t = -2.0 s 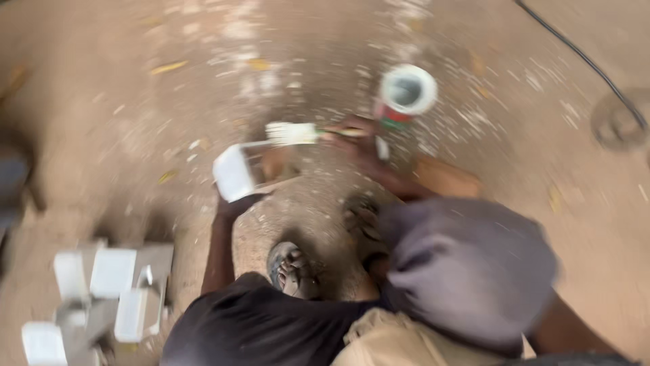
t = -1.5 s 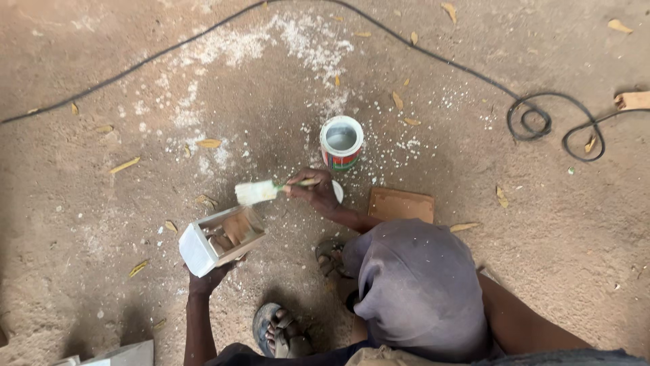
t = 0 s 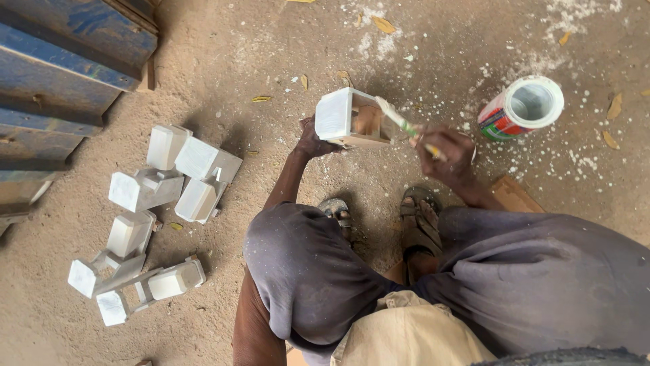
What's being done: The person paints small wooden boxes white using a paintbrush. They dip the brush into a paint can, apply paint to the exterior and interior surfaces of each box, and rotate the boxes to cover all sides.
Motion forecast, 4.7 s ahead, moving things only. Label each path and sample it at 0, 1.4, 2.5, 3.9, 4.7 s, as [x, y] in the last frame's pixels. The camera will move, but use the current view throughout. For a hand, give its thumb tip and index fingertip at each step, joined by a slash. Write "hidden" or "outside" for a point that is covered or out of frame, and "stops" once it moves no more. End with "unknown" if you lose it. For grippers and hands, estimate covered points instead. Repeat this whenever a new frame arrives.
green and yellow handled paintbrush: [408, 126] [435, 121] [431, 168] [553, 106] [597, 103]
left hand: [351, 156]/[345, 111] [352, 157]/[348, 109] [353, 158]/[339, 109] [344, 164]/[340, 133] [345, 166]/[341, 132]
right hand: [419, 137]/[421, 137] [450, 128]/[453, 127] [445, 171]/[451, 172] [561, 103]/[555, 104] [613, 111]/[610, 111]

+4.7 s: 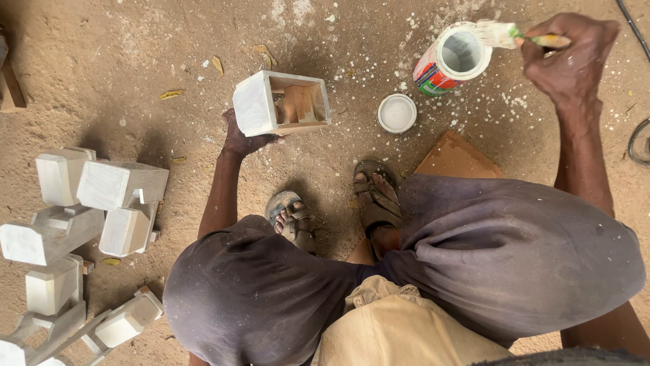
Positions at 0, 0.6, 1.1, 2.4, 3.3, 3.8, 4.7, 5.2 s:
green and yellow handled paintbrush: [519, 37] [527, 51] [392, 104] [357, 122] [378, 125] [378, 130] [365, 99] [346, 91]
left hand: [286, 146]/[273, 110] [289, 144]/[277, 103] [291, 138]/[264, 84] [291, 140]/[262, 86] [289, 145]/[268, 100] [289, 144]/[267, 102] [292, 139]/[264, 88] [293, 140]/[269, 85]
right hand: [535, 42]/[532, 43] [544, 58]/[535, 60] [414, 107]/[424, 102] [375, 127]/[381, 126] [388, 131]/[393, 128] [389, 136]/[394, 133] [380, 102]/[393, 92] [349, 88]/[352, 87]

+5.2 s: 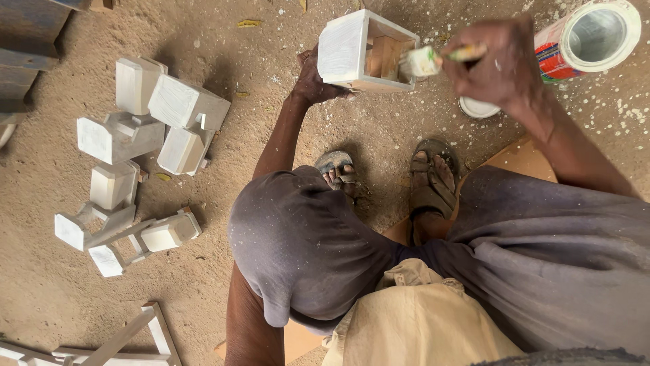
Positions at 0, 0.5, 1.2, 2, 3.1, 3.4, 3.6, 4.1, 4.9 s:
partly painted wooden box: [367, 52] [369, 51] [369, 51] [370, 52] [367, 54] [367, 51] [365, 52] [360, 56] [353, 62]
green and yellow handled paintbrush: [440, 58] [427, 55] [439, 55] [440, 50] [441, 56] [445, 72] [469, 53] [490, 101] [604, 53]
left hand: [358, 102]/[349, 37] [360, 104]/[346, 29] [361, 104]/[345, 28] [360, 102]/[346, 29] [361, 99]/[346, 32] [359, 99]/[345, 34] [359, 101]/[345, 36] [355, 104]/[348, 57] [326, 114]/[333, 64]
right hand: [444, 55]/[448, 55] [431, 54]/[441, 58] [438, 55]/[446, 58] [448, 51]/[451, 52] [448, 64]/[449, 65] [452, 77]/[455, 71] [476, 65]/[474, 59] [506, 109]/[511, 110] [616, 58]/[610, 51]

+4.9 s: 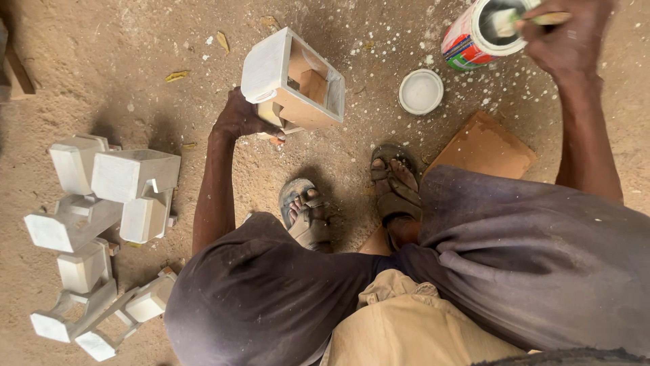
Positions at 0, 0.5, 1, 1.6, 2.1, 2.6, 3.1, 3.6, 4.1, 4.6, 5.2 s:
partly painted wooden box: [291, 81] [289, 81] [291, 79] [293, 79] [291, 86] [281, 92] [275, 93] [272, 91] [279, 88] [285, 90] [288, 88]
green and yellow handled paintbrush: [522, 20] [522, 13] [577, 9] [451, 56] [345, 97] [322, 100] [308, 100] [303, 104] [327, 98] [324, 98] [319, 97]
right hand: [534, 23]/[526, 18] [528, 15]/[523, 8] [605, 20]/[598, 14] [547, 29]/[542, 30] [365, 107]/[364, 103] [342, 113]/[338, 112] [321, 113]/[317, 110] [319, 115]/[316, 116] [337, 108]/[337, 107] [338, 108]/[335, 107] [331, 101]/[326, 104]

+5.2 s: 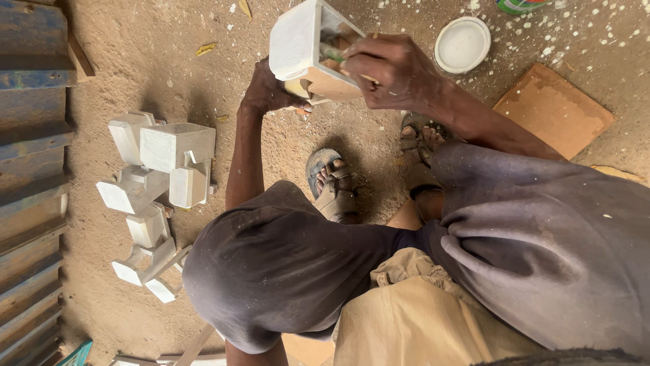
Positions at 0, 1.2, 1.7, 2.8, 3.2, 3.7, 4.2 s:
partly painted wooden box: [316, 53] [330, 52] [330, 39] [322, 36] [327, 43] [334, 64] [338, 66]
green and yellow handled paintbrush: [343, 62] [397, 60] [399, 48] [393, 30] [404, 39] [370, 64] [370, 73]
left hand: [313, 110]/[306, 56] [317, 106]/[308, 48] [321, 100]/[307, 44] [314, 83]/[309, 46] [319, 92]/[308, 42] [322, 112]/[312, 63] [321, 114]/[314, 62]
right hand: [357, 65]/[352, 69] [412, 73]/[409, 72] [418, 62]/[416, 56] [410, 51]/[407, 42] [420, 53]/[424, 48] [396, 76]/[385, 77] [404, 80]/[385, 87]

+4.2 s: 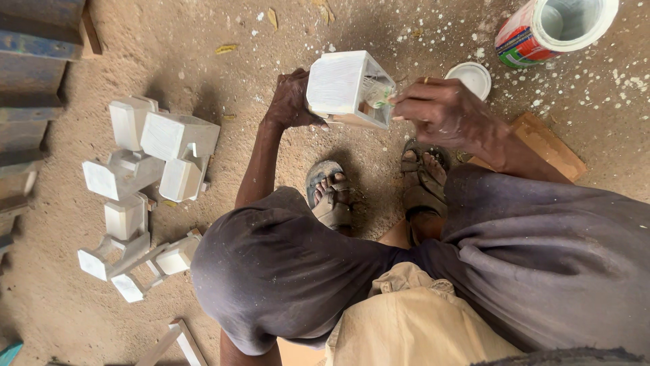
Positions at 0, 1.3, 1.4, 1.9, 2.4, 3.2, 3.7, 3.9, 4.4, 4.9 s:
partly painted wooden box: [349, 89] [353, 100] [352, 104] [346, 112] [343, 98] [342, 82] [329, 61] [329, 59] [337, 59] [339, 68]
green and yellow handled paintbrush: [386, 100] [398, 117] [407, 123] [404, 130] [399, 115] [405, 98] [432, 81] [439, 81] [448, 82] [405, 76]
left hand: [326, 131]/[327, 82] [328, 136]/[331, 81] [326, 137]/[329, 84] [314, 130]/[325, 93] [328, 118]/[314, 79] [323, 113]/[320, 78] [332, 95]/[328, 64] [335, 94]/[331, 62] [340, 97]/[330, 60] [341, 109]/[330, 66]
right hand: [417, 110]/[398, 114] [414, 129]/[410, 127] [422, 131]/[417, 133] [428, 145]/[416, 144] [421, 133]/[413, 124] [421, 105]/[412, 103] [448, 100]/[454, 90] [455, 95]/[461, 86] [470, 92]/[479, 85] [412, 81]/[414, 75]

